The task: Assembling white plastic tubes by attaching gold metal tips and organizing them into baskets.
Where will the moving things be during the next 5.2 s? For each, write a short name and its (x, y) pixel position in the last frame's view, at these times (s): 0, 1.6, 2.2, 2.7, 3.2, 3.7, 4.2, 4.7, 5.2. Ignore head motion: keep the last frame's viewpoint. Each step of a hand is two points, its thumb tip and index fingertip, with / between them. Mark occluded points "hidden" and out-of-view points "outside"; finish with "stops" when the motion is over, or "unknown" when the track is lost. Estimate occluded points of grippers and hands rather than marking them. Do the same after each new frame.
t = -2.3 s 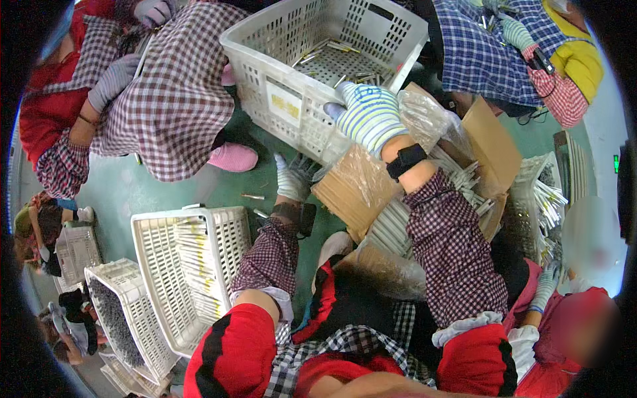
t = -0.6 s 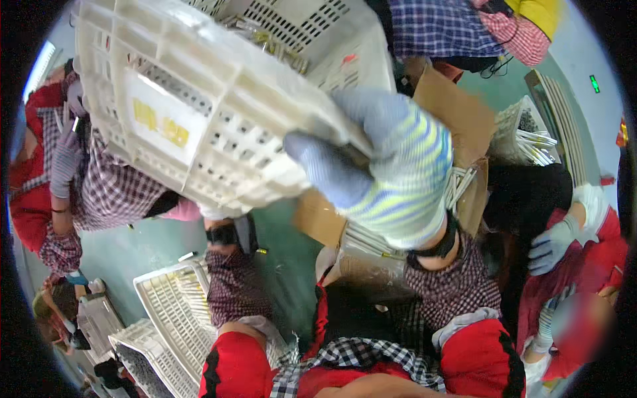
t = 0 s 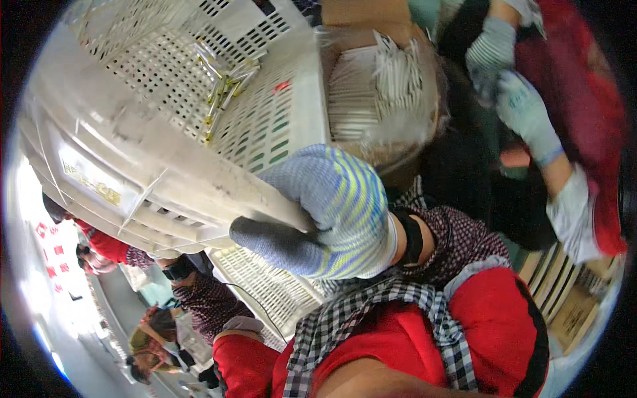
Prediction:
white plastic basket with yellow label: (179, 119) (197, 149) (163, 310) (183, 300) (188, 271) (197, 271) (184, 268) (183, 267) (167, 249)
right hand: (244, 233)/(258, 188) (258, 189)/(261, 153) (190, 322)/(170, 311) (152, 282)/(143, 270) (168, 274)/(162, 270) (201, 227)/(186, 224) (205, 236)/(190, 228) (206, 236)/(188, 231) (220, 221)/(203, 208)

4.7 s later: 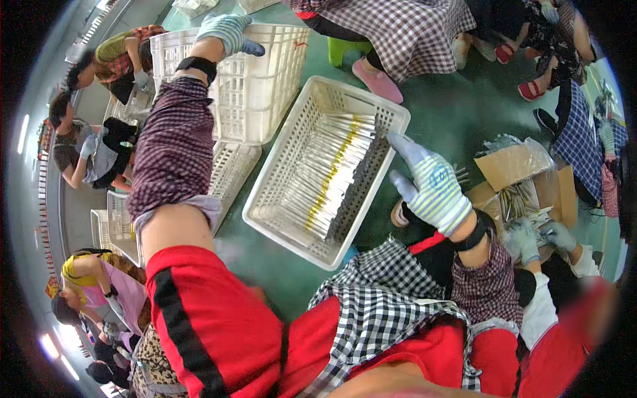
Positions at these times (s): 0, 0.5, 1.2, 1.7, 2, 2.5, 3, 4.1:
white plastic basket with yellow label: (239, 82) (241, 39) stops
silver barrel with gold tip: hidden hidden hidden hidden hidden (520, 242) (520, 260) (523, 266)
left hand: (259, 51)/(242, 24) (324, 57)/(313, 37) (465, 163)/(472, 144) (485, 243)/(485, 238) (486, 223)/(484, 217) (472, 208)/(471, 203) (472, 227)/(473, 227) (512, 243)/(510, 238)
right hand: (399, 174)/(395, 138) (446, 211)/(454, 179) (512, 305)/(520, 297) (521, 247)/(522, 242) (507, 226)/(504, 232) (506, 257)/(505, 255) (522, 263)/(523, 259) (517, 279)/(530, 268)

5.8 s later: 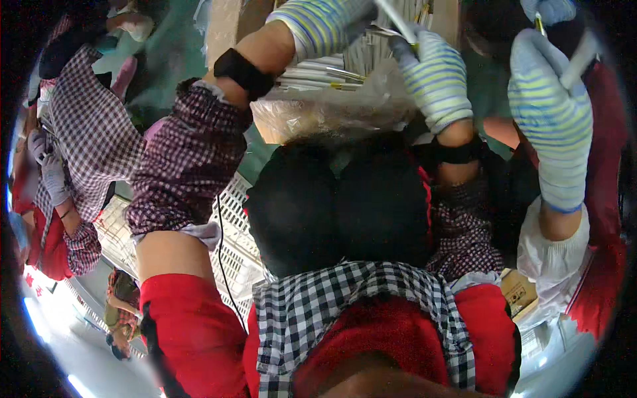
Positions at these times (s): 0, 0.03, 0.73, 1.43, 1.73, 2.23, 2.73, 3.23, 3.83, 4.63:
silver barrel with gold tip: (415, 48) (424, 50) (435, 74) (426, 74) (462, 103) (455, 135) (446, 166) (435, 195) hidden hidden
white plastic tube: (395, 19) (406, 19) (444, 29) (429, 24) (480, 40) (372, 160) (351, 255) (409, 123) (467, 101) (469, 100)
silver barrel with gold tip: (383, 31) (389, 29) (393, 41) (389, 49) (416, 64) (379, 184) (399, 208) (403, 182) (437, 135) (447, 137)
white plastic tube: hidden hidden hidden hidden (278, 46) (289, 170) (346, 220) (371, 166) (412, 60) (438, 60)
left hand: (360, 27)/(375, 14) (355, 27)/(366, 16) (356, 60)/(352, 56) (294, 46)/(297, 33) (257, 76)/(260, 51) (269, 209)/(268, 166) (316, 235)/(310, 215) (320, 165)/(364, 145) (314, 33)/(320, 21) (319, 30)/(310, 17)
right hand: (395, 39)/(408, 29) (404, 41)/(415, 31) (407, 61)/(410, 48) (404, 63)/(403, 53) (435, 86)/(433, 65) (415, 193)/(418, 174) (417, 208)/(411, 195) (403, 205)/(391, 183) (427, 145)/(428, 135) (420, 142)/(427, 139)

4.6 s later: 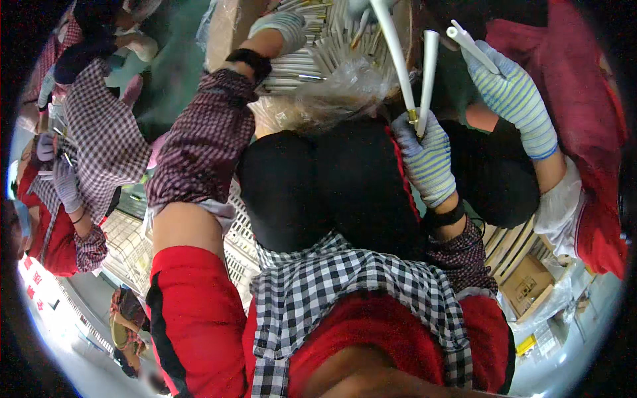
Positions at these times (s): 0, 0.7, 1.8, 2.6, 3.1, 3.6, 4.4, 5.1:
white plastic tube: (428, 82) (454, 13) (233, 187) (476, 104) (450, 151) (428, 172) (364, 111) (351, 173)
silver barrel with gold tip: (413, 117) (401, 69) hidden (429, 139) (416, 180) (399, 169) (371, 151) hidden
white plastic tube: (395, 52) outside (133, 225) (449, 70) (409, 133) (344, 170) (311, 96) (258, 178)
silver barrel with gold tip: hidden hidden hidden (357, 131) (359, 179) (307, 177) (337, 154) hidden
white plastic tube: hidden (478, 52) hidden (239, 197) (272, 183) (262, 177) (229, 177) hidden
left hand: (296, 40)/(287, 29) (395, 52)/(383, 31) (303, 162)/(297, 146) (318, 174)/(324, 160) (290, 173)/(294, 154) (288, 179)/(284, 157) (290, 178)/(289, 169) (264, 186)/(262, 165)
right hand: (388, 125)/(396, 123) (361, 90)/(354, 52) (288, 239)/(284, 192) (401, 147)/(394, 124) (390, 186)/(391, 163) (366, 181)/(363, 165) (344, 161)/(344, 148) (358, 173)/(347, 153)

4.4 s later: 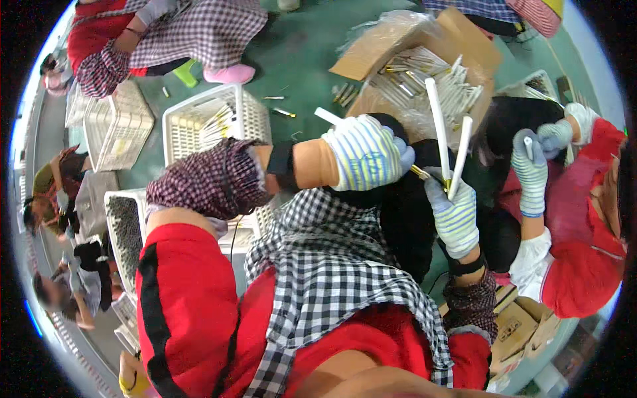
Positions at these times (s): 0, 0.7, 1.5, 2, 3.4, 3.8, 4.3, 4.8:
white plastic tube: (461, 157) (436, 186) (402, 199) (383, 206) hidden hidden hidden hidden
white plastic tube: (439, 127) (382, 139) (380, 179) (378, 200) hidden hidden hidden hidden
white plastic tube: (343, 125) hidden hidden (380, 195) hidden hidden hidden hidden
left hand: (388, 163)/(394, 156) (368, 151)/(383, 136) (380, 207)/(404, 168) (337, 212)/(342, 196) (244, 141)/(245, 133) (264, 132)/(265, 120) (234, 105)/(230, 95) (409, 77)/(410, 66)
right hand: (428, 180)/(426, 175) (439, 189)/(443, 170) (378, 244)/(366, 227) (428, 179)/(428, 151) (454, 173)/(449, 157) (449, 177)/(444, 160) (500, 166)/(498, 151) (484, 162)/(482, 153)

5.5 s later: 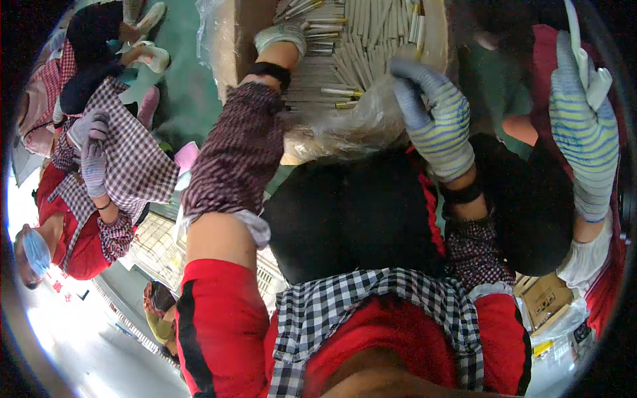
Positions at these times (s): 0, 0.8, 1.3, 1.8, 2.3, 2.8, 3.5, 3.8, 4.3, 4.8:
bunch of gold-tipped barrels: hidden (423, 68) (436, 54) (391, 77) (345, 321) (326, 288) (345, 230) (347, 235) (344, 238) (329, 225)
bunch of white plastic tubes: hidden hidden hidden (357, 176) (290, 304) (288, 253) (249, 209) (289, 193) (303, 216) (286, 242)
left hand: (311, 28)/(296, 26) (366, 60)/(347, 65) (331, 33)/(327, 27) (338, 81)/(337, 38) (287, 319)/(225, 235) (311, 254)/(313, 232) (263, 236)/(265, 219) (287, 217)/(289, 207) (278, 231)/(281, 215) (261, 239)/(257, 230)
right hand: (401, 88)/(398, 65) (412, 75)/(422, 50) (414, 58)/(422, 41) (351, 158)/(318, 122) (286, 316)/(262, 287) (296, 282)/(285, 270) (355, 221)/(311, 216) (346, 224)/(327, 222) (345, 231)/(328, 222) (324, 236)/(317, 215)

